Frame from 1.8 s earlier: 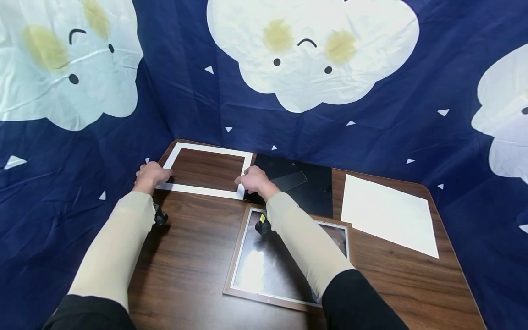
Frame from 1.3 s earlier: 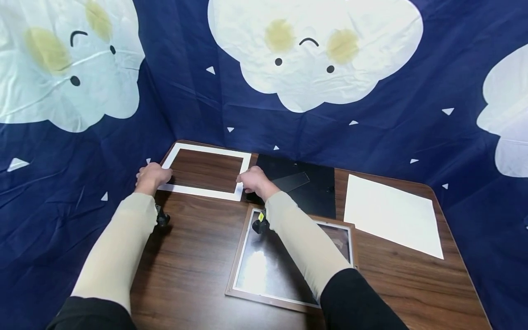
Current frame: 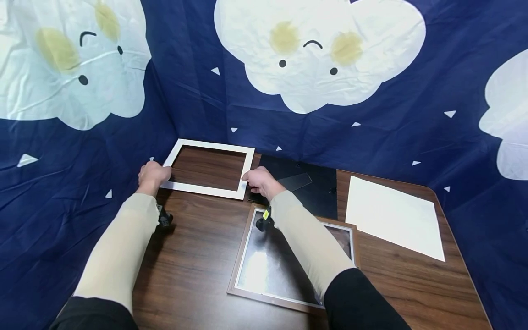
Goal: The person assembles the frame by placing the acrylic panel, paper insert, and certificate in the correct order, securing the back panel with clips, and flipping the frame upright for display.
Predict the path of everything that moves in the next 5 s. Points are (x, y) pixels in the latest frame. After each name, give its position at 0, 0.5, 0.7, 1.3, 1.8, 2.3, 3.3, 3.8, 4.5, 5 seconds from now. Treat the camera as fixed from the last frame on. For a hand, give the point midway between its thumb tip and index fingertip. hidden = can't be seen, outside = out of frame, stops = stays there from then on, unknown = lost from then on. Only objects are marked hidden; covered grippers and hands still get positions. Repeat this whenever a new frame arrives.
white rectangular mat border: (209, 168) (208, 166) (209, 165) (215, 169) (222, 171) (233, 176) (264, 192) (278, 204) (293, 222) (299, 233)
left hand: (152, 171) (153, 173) (153, 169) (156, 170) (163, 173) (175, 178) (204, 197) (217, 203) (231, 215) (237, 225)
right hand: (237, 179) (239, 176) (241, 175) (248, 182) (258, 185) (273, 191) (306, 203) (322, 216) (340, 233) (348, 240)

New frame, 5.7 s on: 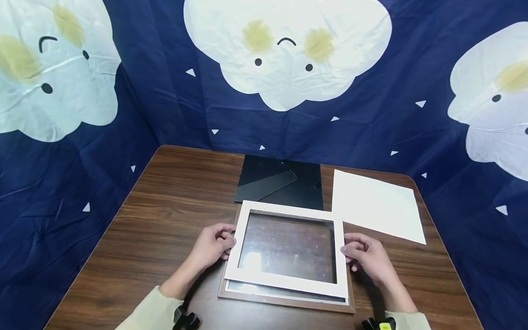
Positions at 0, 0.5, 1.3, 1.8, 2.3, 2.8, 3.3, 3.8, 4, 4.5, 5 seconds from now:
left hand: (228, 236) (229, 241) (228, 238) (227, 236) (226, 236) (231, 227) (267, 214) (292, 199) (301, 193) (310, 189) (325, 191)
right hand: (337, 243) (338, 246) (336, 248) (337, 245) (337, 243) (338, 243) (352, 238) (367, 224) (372, 218) (387, 215) (403, 216)

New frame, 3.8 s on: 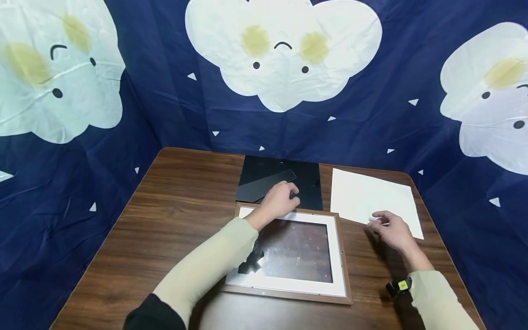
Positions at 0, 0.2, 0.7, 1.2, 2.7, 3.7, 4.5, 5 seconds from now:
left hand: (291, 196) (299, 191) (309, 187) (323, 189) (333, 201) (336, 197) (342, 198) (349, 192)
right hand: (365, 220) (370, 215) (384, 211) (400, 212) (409, 217) (405, 217) stops

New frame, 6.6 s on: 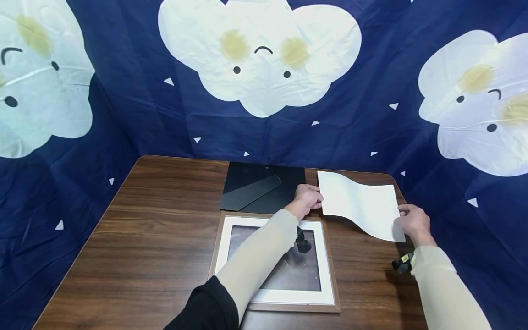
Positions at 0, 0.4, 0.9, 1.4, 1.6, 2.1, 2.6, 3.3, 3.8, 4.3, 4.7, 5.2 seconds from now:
white paper sheet: (361, 205) (361, 207) (359, 206) (352, 201) (349, 204) (338, 207) (326, 211) (305, 217) (296, 227) (284, 242) (275, 250) (272, 257)
left hand: (315, 196) (314, 195) (312, 192) (303, 189) (300, 190) (287, 192) (272, 196) (246, 205) (233, 220) (222, 234) (213, 245) (209, 254)
right hand: (396, 216) (398, 213) (398, 207) (392, 204) (388, 204) (377, 208) (365, 213) (349, 222) (344, 230) (331, 245) (322, 250) (318, 256)

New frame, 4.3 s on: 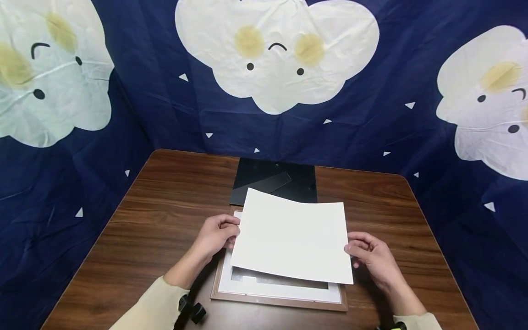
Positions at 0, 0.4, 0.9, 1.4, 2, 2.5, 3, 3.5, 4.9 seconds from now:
white paper sheet: (293, 239) (284, 247) (280, 253) stops
left hand: (232, 228) (222, 239) (219, 247) (217, 250) (218, 247) (220, 244) (225, 239) (219, 239) (219, 218)
right hand: (340, 244) (330, 249) (327, 254) (327, 259) (327, 260) (329, 258) (325, 255) (328, 252) (327, 220)

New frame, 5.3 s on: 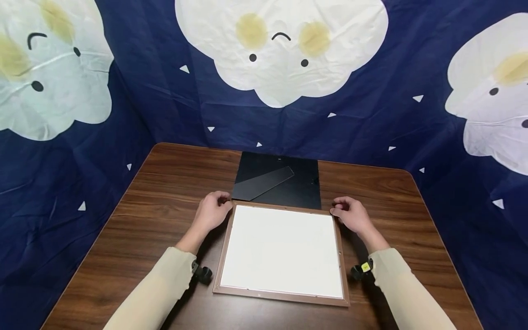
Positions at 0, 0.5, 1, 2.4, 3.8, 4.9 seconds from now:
black back panel with stand: (278, 180) (278, 180) (278, 180) (279, 178) (284, 182) (287, 194)
left hand: (222, 200) (224, 189) (228, 184) (227, 183) (230, 189) (228, 196)
right hand: (327, 206) (322, 198) (316, 191) (315, 191) (323, 196) (330, 214)

